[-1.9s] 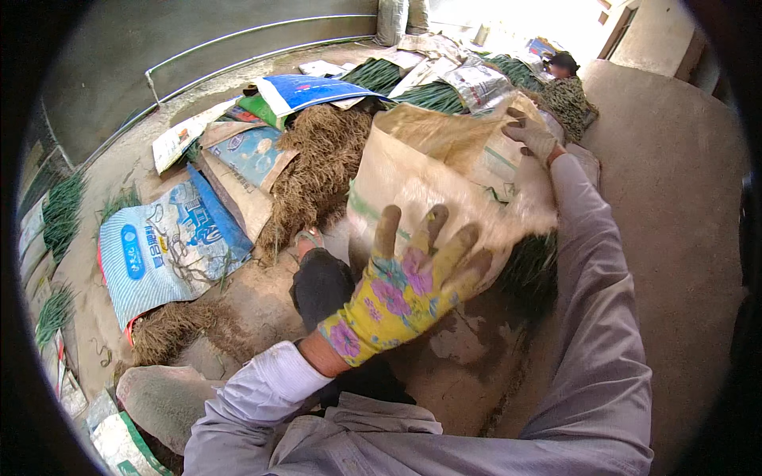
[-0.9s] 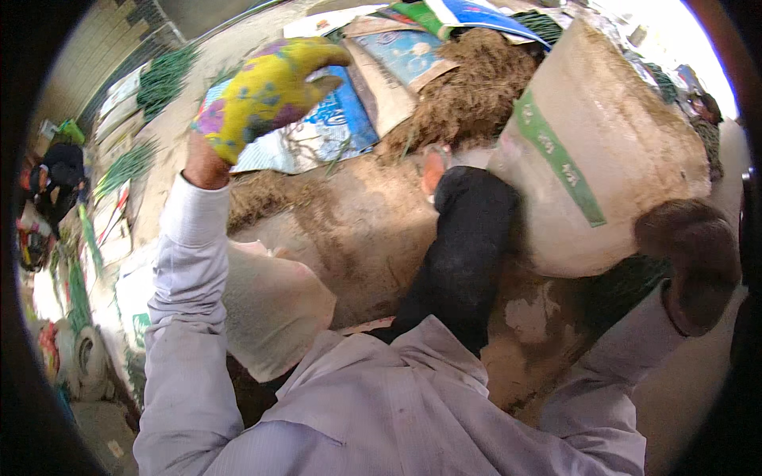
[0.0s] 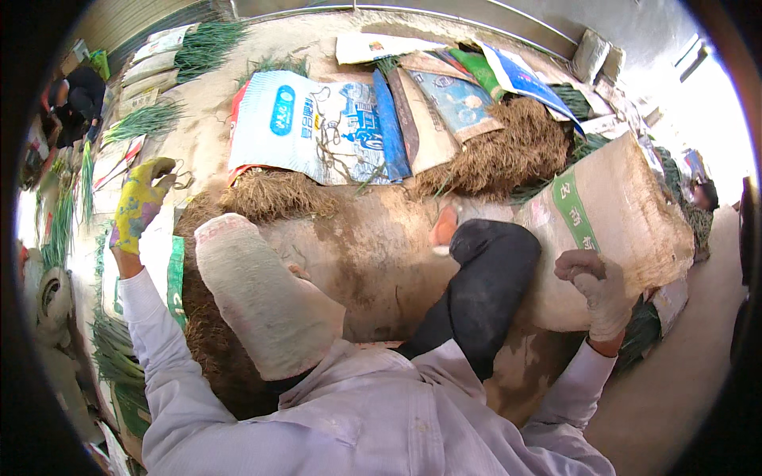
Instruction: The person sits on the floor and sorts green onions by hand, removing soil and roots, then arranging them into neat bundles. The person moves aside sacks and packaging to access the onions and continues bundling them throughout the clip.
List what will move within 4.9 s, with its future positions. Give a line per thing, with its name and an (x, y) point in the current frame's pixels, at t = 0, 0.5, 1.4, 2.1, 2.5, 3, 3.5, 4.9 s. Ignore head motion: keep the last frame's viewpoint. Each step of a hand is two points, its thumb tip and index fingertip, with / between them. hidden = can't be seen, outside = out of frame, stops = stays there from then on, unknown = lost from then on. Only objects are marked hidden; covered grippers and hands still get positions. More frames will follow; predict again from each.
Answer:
blue and white striped sack: (312, 131) (312, 131) (311, 123) (302, 91) (297, 78) (274, 56) (289, 59) (531, 63)
left hand: (173, 176)/(173, 162) (199, 194)/(195, 185) (245, 134)/(242, 143) (272, 12)/(278, 10) outside outside (118, 19)/(126, 17) (484, 72)/(478, 77)
right hand: (576, 281)/(567, 263) (458, 191)/(455, 181) (432, 190)/(436, 189) (364, 204)/(379, 162) (327, 222)/(337, 212) (403, 138)/(414, 142) (445, 63)/(446, 60) (587, 100)/(590, 102)

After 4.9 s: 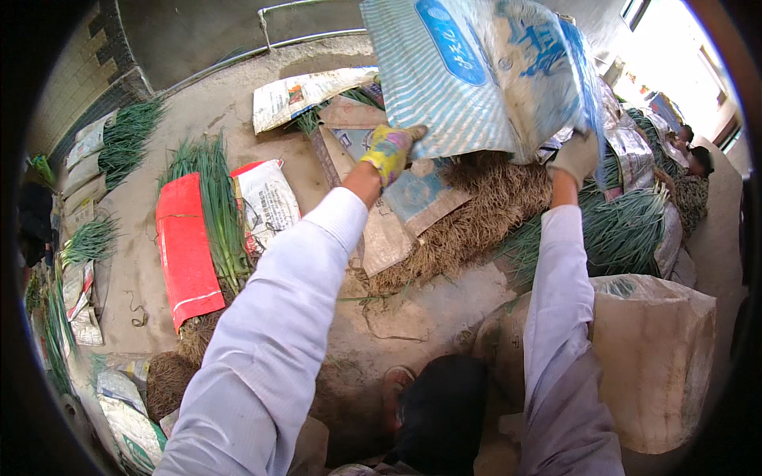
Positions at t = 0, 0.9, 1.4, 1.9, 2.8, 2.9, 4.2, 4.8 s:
blue and white striped sack: (488, 77) (414, 125) (423, 127) (464, 140) (463, 128) stops
red and white sack: (188, 248) (188, 248) (188, 250) (187, 249) (189, 250) (189, 250) (193, 253) (275, 244)
large pile of green onions: (224, 232) (224, 232) (224, 232) (224, 232) (219, 246) (219, 246) (223, 248) (289, 245)
left hand: (427, 129)/(421, 134) (181, 252)/(179, 245) (185, 303)/(184, 299) (178, 320)/(178, 316) (180, 312)/(175, 310) (180, 310)/(173, 309) (192, 299)/(185, 297) (280, 319)/(268, 291)
right hand: (580, 129)/(583, 127) (528, 122)/(542, 103) (433, 184)/(419, 169) (541, 126)/(544, 131) (522, 153)/(521, 139) (499, 149)/(499, 137) (309, 253)/(316, 251) (392, 254)/(409, 243)

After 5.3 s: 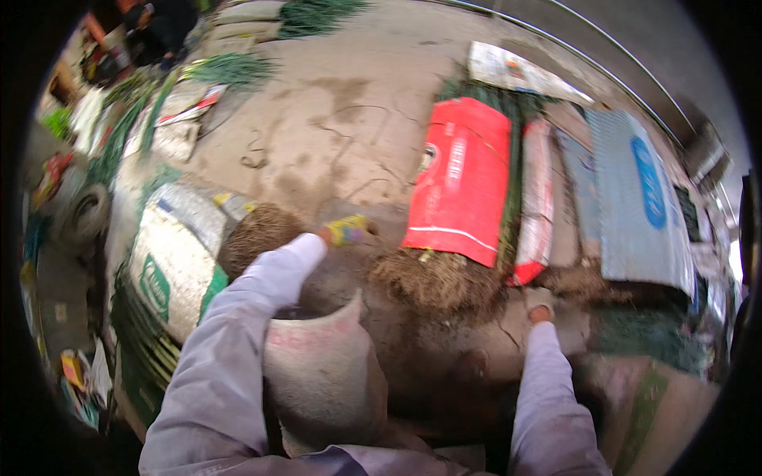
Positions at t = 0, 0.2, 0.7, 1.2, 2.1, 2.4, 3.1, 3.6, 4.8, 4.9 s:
red and white sack: (460, 181) (460, 181) (464, 177) (457, 176) (450, 174) (373, 147) (366, 167) stops
left hand: (375, 246)/(377, 234) (352, 228)/(352, 214) (389, 244)/(401, 219) (402, 369)/(415, 336) (409, 370)/(409, 359) (410, 372)/(410, 364) (417, 368)/(416, 359) (418, 367)/(418, 361) (414, 374)/(414, 365) (413, 375)/(414, 365)
right hand: (527, 291)/(534, 295) (505, 316)/(512, 309) (478, 254)/(487, 250) (465, 226)/(469, 226) (461, 215)/(474, 204) (369, 223)/(374, 199) (439, 261)/(464, 263) (429, 266)/(455, 264) (435, 275)/(447, 260) (439, 273)/(446, 258)

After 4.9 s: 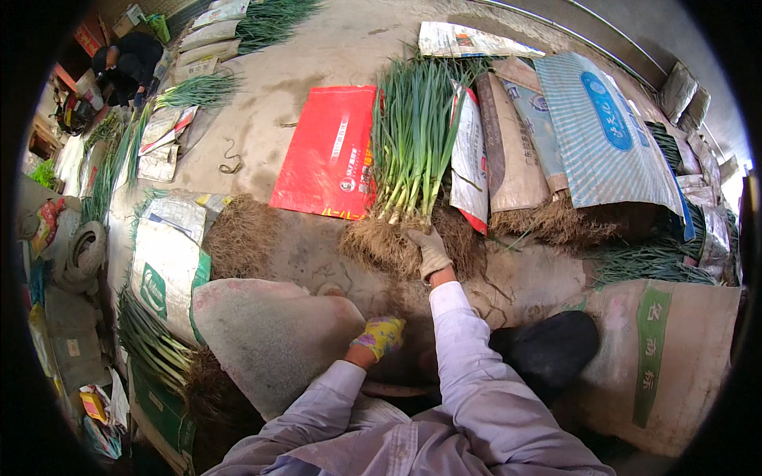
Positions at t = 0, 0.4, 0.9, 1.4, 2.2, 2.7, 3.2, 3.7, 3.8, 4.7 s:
handful of green onions with roots: (423, 167) (425, 166) (441, 161) (469, 165) (407, 198) (400, 212) (395, 210) (400, 212) (400, 209) (401, 206)
left hand: (401, 338)/(401, 329) (381, 249)/(375, 235) (428, 218)/(420, 208) (427, 254)/(455, 251) (376, 288)/(379, 278) (348, 277)/(369, 267) (344, 281)/(365, 270) (347, 274)/(368, 270) (345, 270)/(365, 261) (343, 261)/(347, 251)
right hand: (406, 231)/(414, 218) (428, 224)/(416, 219) (456, 216)/(444, 209) (456, 263)/(477, 248) (378, 310)/(383, 280) (427, 260)/(412, 266) (418, 220)/(403, 220) (424, 255)/(414, 256) (411, 264)/(404, 264) (431, 247)/(431, 233)

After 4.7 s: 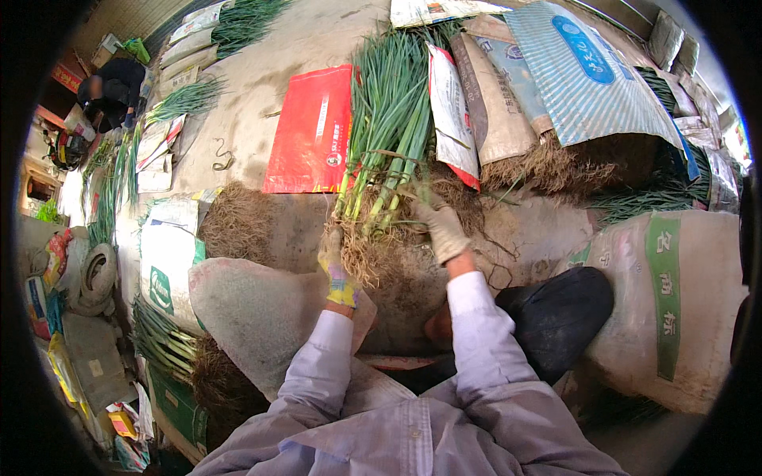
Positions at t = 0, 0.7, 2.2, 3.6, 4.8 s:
left hand: (332, 231)/(336, 221) (342, 238)/(333, 227) (341, 240)/(337, 233) (348, 236)/(339, 230) (357, 239)/(348, 230)
right hand: (414, 202)/(414, 189) (403, 232)/(392, 232) (384, 256)/(385, 252) (393, 235)/(391, 226) (371, 291)/(381, 280)

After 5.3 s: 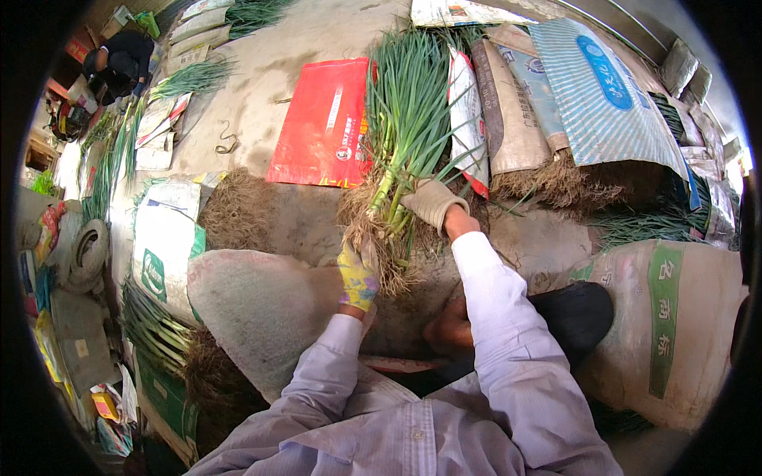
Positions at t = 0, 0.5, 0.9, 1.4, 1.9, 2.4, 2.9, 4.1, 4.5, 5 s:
handful of green onions with roots: (396, 173) (401, 180) (403, 177) (402, 179) (401, 172) (392, 174) (379, 171) (382, 173) (384, 171) (392, 178)
left hand: (366, 236)/(356, 228) (363, 237)/(357, 228) (372, 237)/(359, 225) (364, 237)/(356, 225) (364, 234)/(358, 226) (335, 229)/(342, 220) (317, 223)/(327, 211) (323, 226)/(337, 218) (322, 229)/(340, 219) (340, 230)/(351, 222)
right hand: (405, 198)/(413, 194) (401, 245)/(414, 244) (399, 209)/(396, 200) (409, 219)/(400, 218) (369, 201)/(387, 197) (391, 222)/(383, 214) (410, 261)/(420, 249) (402, 193)/(400, 191) (501, 222)/(501, 214) (422, 196)/(426, 201)

